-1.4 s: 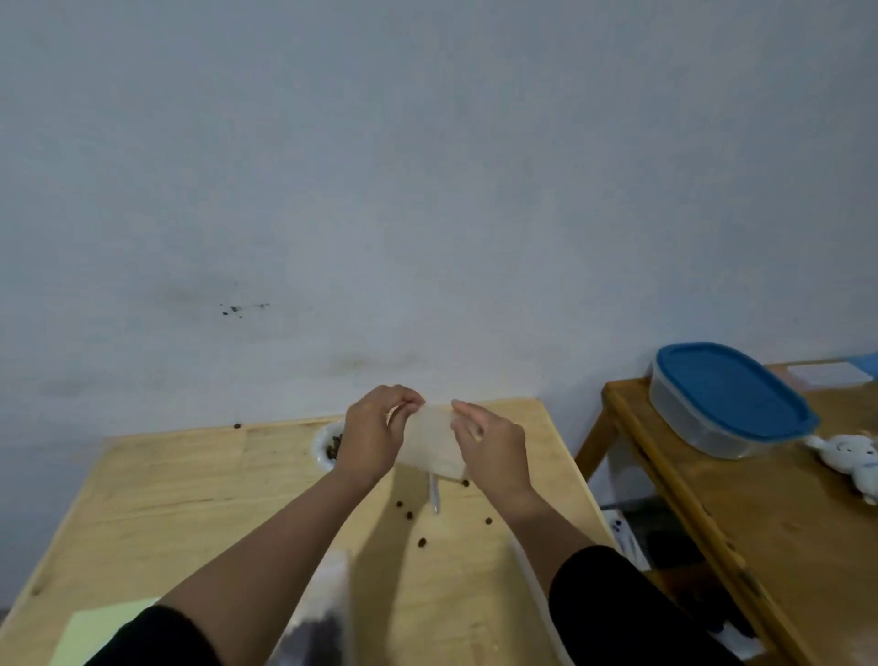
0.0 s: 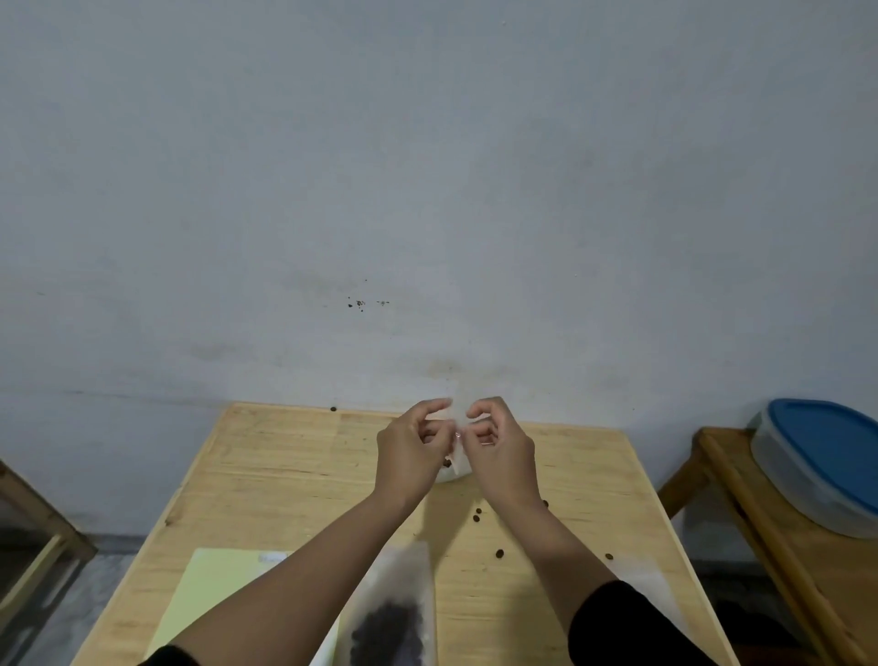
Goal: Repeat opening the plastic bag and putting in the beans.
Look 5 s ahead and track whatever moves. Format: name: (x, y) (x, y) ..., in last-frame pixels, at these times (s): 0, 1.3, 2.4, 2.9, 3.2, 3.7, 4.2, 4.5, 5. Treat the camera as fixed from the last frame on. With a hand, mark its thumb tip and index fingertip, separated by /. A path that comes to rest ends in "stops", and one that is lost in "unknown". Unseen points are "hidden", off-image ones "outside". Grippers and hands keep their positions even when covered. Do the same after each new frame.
translucent zip bag: (457, 446) (443, 452) (394, 458) (382, 459) (381, 451) (396, 446) stops
metal spoon: (510, 474) (510, 474) (510, 474) (507, 460) (503, 458) (476, 418) (470, 446) (465, 453) (458, 418)
left hand: (448, 423)/(452, 400) (455, 466)/(439, 391) (407, 483)/(404, 418) (401, 474)/(382, 417) (405, 463)/(377, 411) (418, 463)/(392, 413) stops
right hand: (465, 431)/(465, 420) (463, 430)/(440, 412) (426, 445)/(405, 435) (508, 497)/(509, 499) (510, 490)/(512, 489) (489, 438)/(482, 435) (488, 455)/(474, 448) (487, 457)/(472, 454) (488, 417)/(469, 418)

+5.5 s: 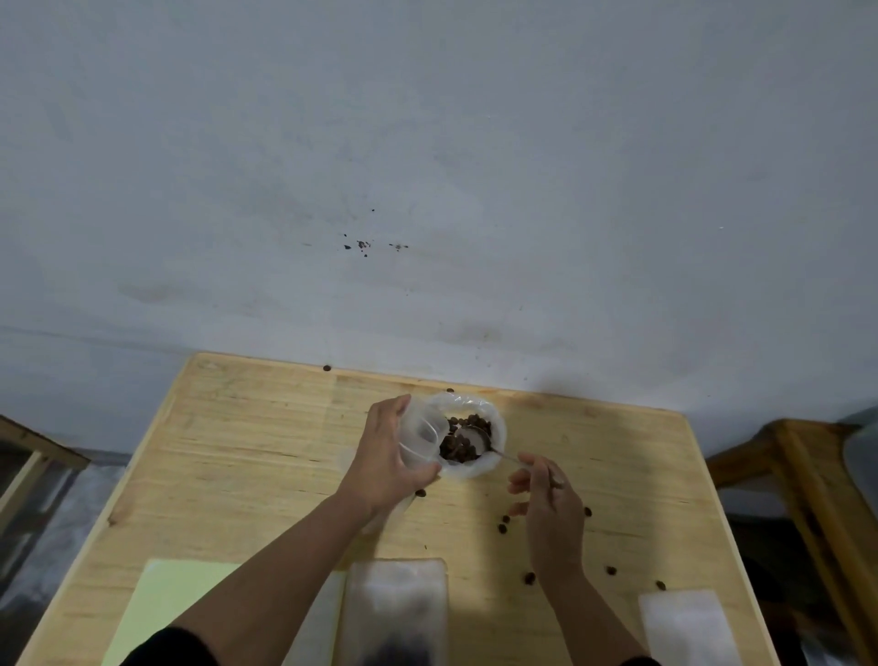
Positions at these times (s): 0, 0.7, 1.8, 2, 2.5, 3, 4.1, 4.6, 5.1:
translucent zip bag: (417, 441) (422, 435) (429, 443) (429, 442) (429, 441) (426, 437) (455, 462) (523, 522) (536, 614)
metal spoon: (503, 456) (520, 429) (496, 476) (502, 461) (504, 431) (479, 462) (547, 478) stops
left hand: (443, 460)/(409, 391) (446, 460)/(411, 386) (452, 466)/(422, 394) (455, 465)/(420, 391) (457, 465)/(418, 388) (454, 459)/(418, 378) (500, 495)/(446, 404) (552, 509)/(509, 386) (489, 504)/(492, 478)
right hand: (538, 464)/(516, 456) (563, 436)/(535, 429) (517, 477)/(495, 471) (534, 464)/(512, 461) (548, 433)/(520, 429) (504, 501)/(499, 487) (558, 469)/(550, 472) (556, 451)/(550, 453) (633, 534)/(670, 492)

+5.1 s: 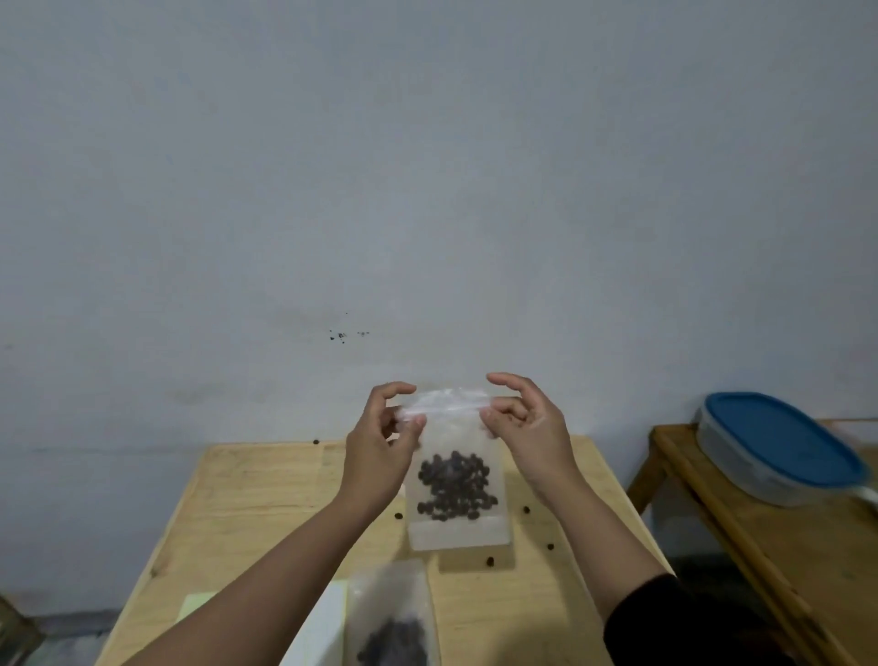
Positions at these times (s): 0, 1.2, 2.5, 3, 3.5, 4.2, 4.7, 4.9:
translucent zip bag: (454, 471) (438, 455) (404, 645) (395, 607) stops
translucent zip bag: (619, 590) (619, 590) (619, 590) (619, 590) (625, 621) (643, 588) (508, 461) (454, 445)
left hand: (421, 416)/(417, 394) (428, 407)/(430, 405) (401, 579)/(405, 554) (579, 589)/(578, 567) (594, 574)/(586, 541) (589, 502)/(601, 501) (501, 411)/(461, 391) (456, 411)/(441, 387)
right hand: (483, 409)/(487, 379) (443, 409)/(446, 407) (474, 592)/(473, 567) (670, 621)/(668, 583) (658, 648)/(660, 609) (650, 519)/(647, 499) (516, 427)/(510, 421) (469, 410)/(458, 411)

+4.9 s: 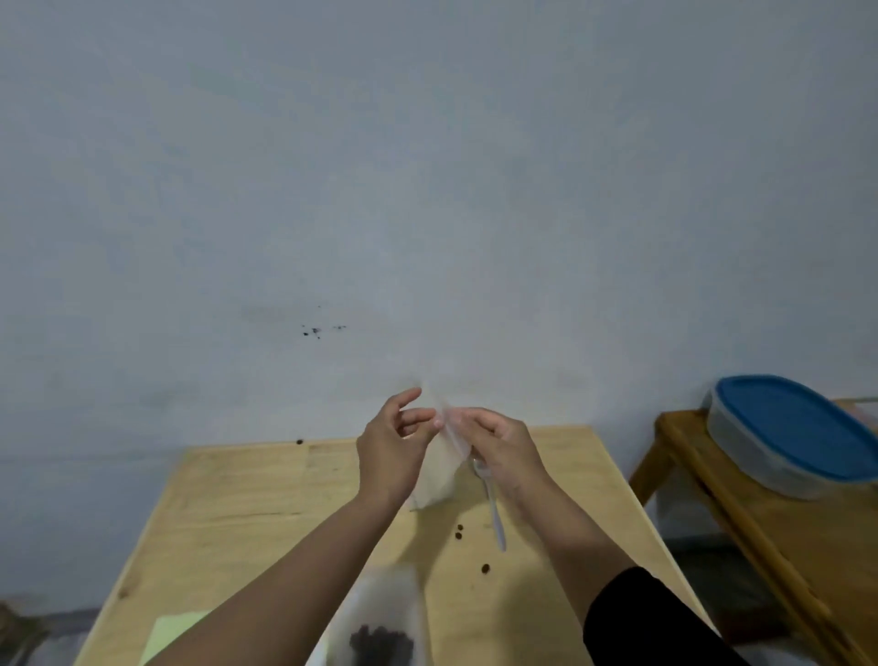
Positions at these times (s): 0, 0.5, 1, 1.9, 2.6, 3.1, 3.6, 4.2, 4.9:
translucent zip bag: (439, 453) (387, 435) (400, 427) (409, 428) (388, 437) (378, 439) (373, 463) (363, 465) (384, 475)
metal spoon: (491, 503) (491, 503) (491, 503) (491, 503) (491, 503) (491, 503) (484, 475) (480, 465) (453, 449)
left hand: (439, 417)/(423, 389) (390, 405)/(390, 396) (386, 391)/(396, 387) (385, 409)/(404, 403) (416, 467)/(386, 385) (395, 462)/(375, 391) (393, 485)/(364, 422) (386, 480)/(349, 425) (408, 483)/(373, 441)
right hand: (453, 417)/(441, 418) (389, 423)/(390, 407) (414, 406)/(397, 407) (432, 406)/(412, 404) (407, 418)/(392, 412) (405, 426)/(388, 422) (487, 507)/(486, 519) (492, 489)/(492, 493) (462, 443)/(459, 451)

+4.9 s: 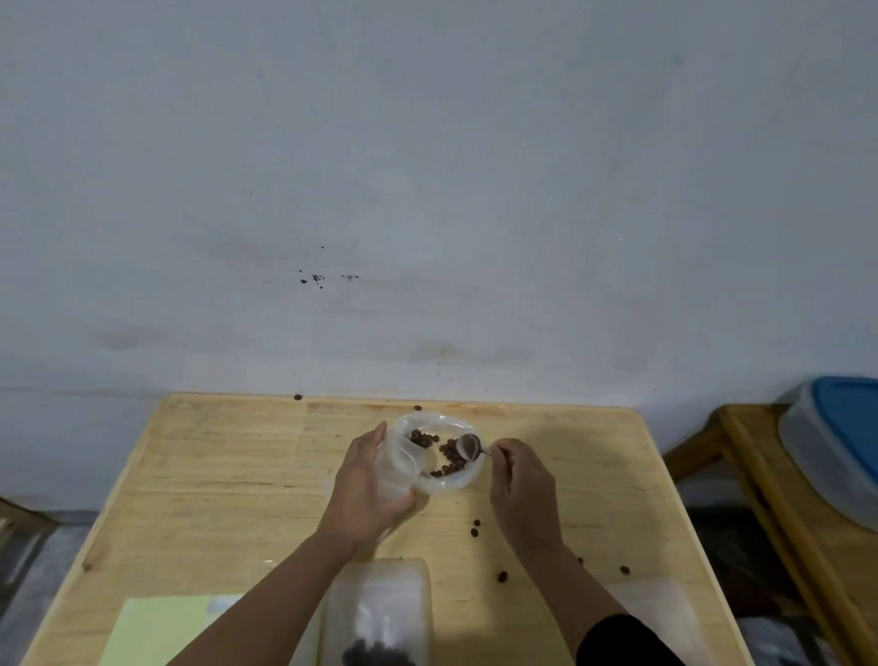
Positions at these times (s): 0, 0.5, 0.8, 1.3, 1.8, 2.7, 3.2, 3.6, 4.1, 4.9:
translucent zip bag: (395, 471) (404, 463) (401, 462) (400, 461) (406, 461) (413, 465) (411, 461) (413, 457) (410, 463) (399, 476)
metal spoon: (484, 452) (469, 458) (479, 432) (484, 453) (482, 455) (464, 475) (489, 434) (477, 453) (513, 474) (518, 491)
left hand: (425, 489)/(384, 419) (435, 481)/(392, 414) (433, 483)/(391, 414) (432, 481)/(388, 414) (438, 480)/(391, 413) (445, 484)/(397, 416) (442, 481)/(396, 412) (440, 472)/(394, 402) (444, 485)/(396, 407) (433, 501)/(388, 417)
right hand: (497, 444)/(490, 448) (495, 460)/(482, 457) (515, 430)/(498, 430) (512, 453)/(496, 451) (516, 456)/(499, 455) (480, 472)/(468, 472) (522, 436)/(504, 434) (507, 456)/(496, 450) (535, 509)/(534, 505) (528, 523)/(526, 527)

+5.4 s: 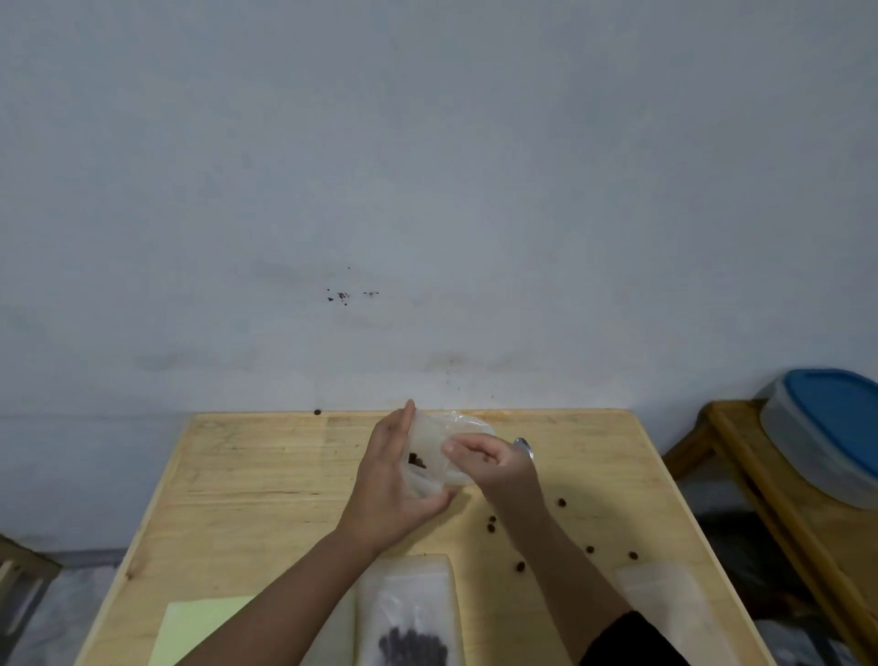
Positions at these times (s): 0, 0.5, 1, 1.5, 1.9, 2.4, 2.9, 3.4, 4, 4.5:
translucent zip bag: (431, 460) (423, 493) (519, 533) (569, 572) (525, 584) (420, 642) outside (417, 652) stops
left hand: (462, 491)/(414, 397) (404, 418)/(403, 406) (461, 438)/(476, 435) (502, 465)/(515, 459) (490, 471)/(496, 469) (397, 538)/(393, 520) (388, 640)/(381, 595) (423, 595)/(423, 553) (611, 611)/(614, 586) (656, 590)/(639, 544)
right hand: (445, 447)/(444, 445) (458, 406)/(447, 417) (541, 429)/(558, 412) (558, 471)/(556, 460) (506, 478)/(508, 468) (434, 573)/(434, 564) (428, 620)/(435, 593) (469, 596)/(474, 572) (695, 610)/(709, 575) (692, 644)/(706, 602)

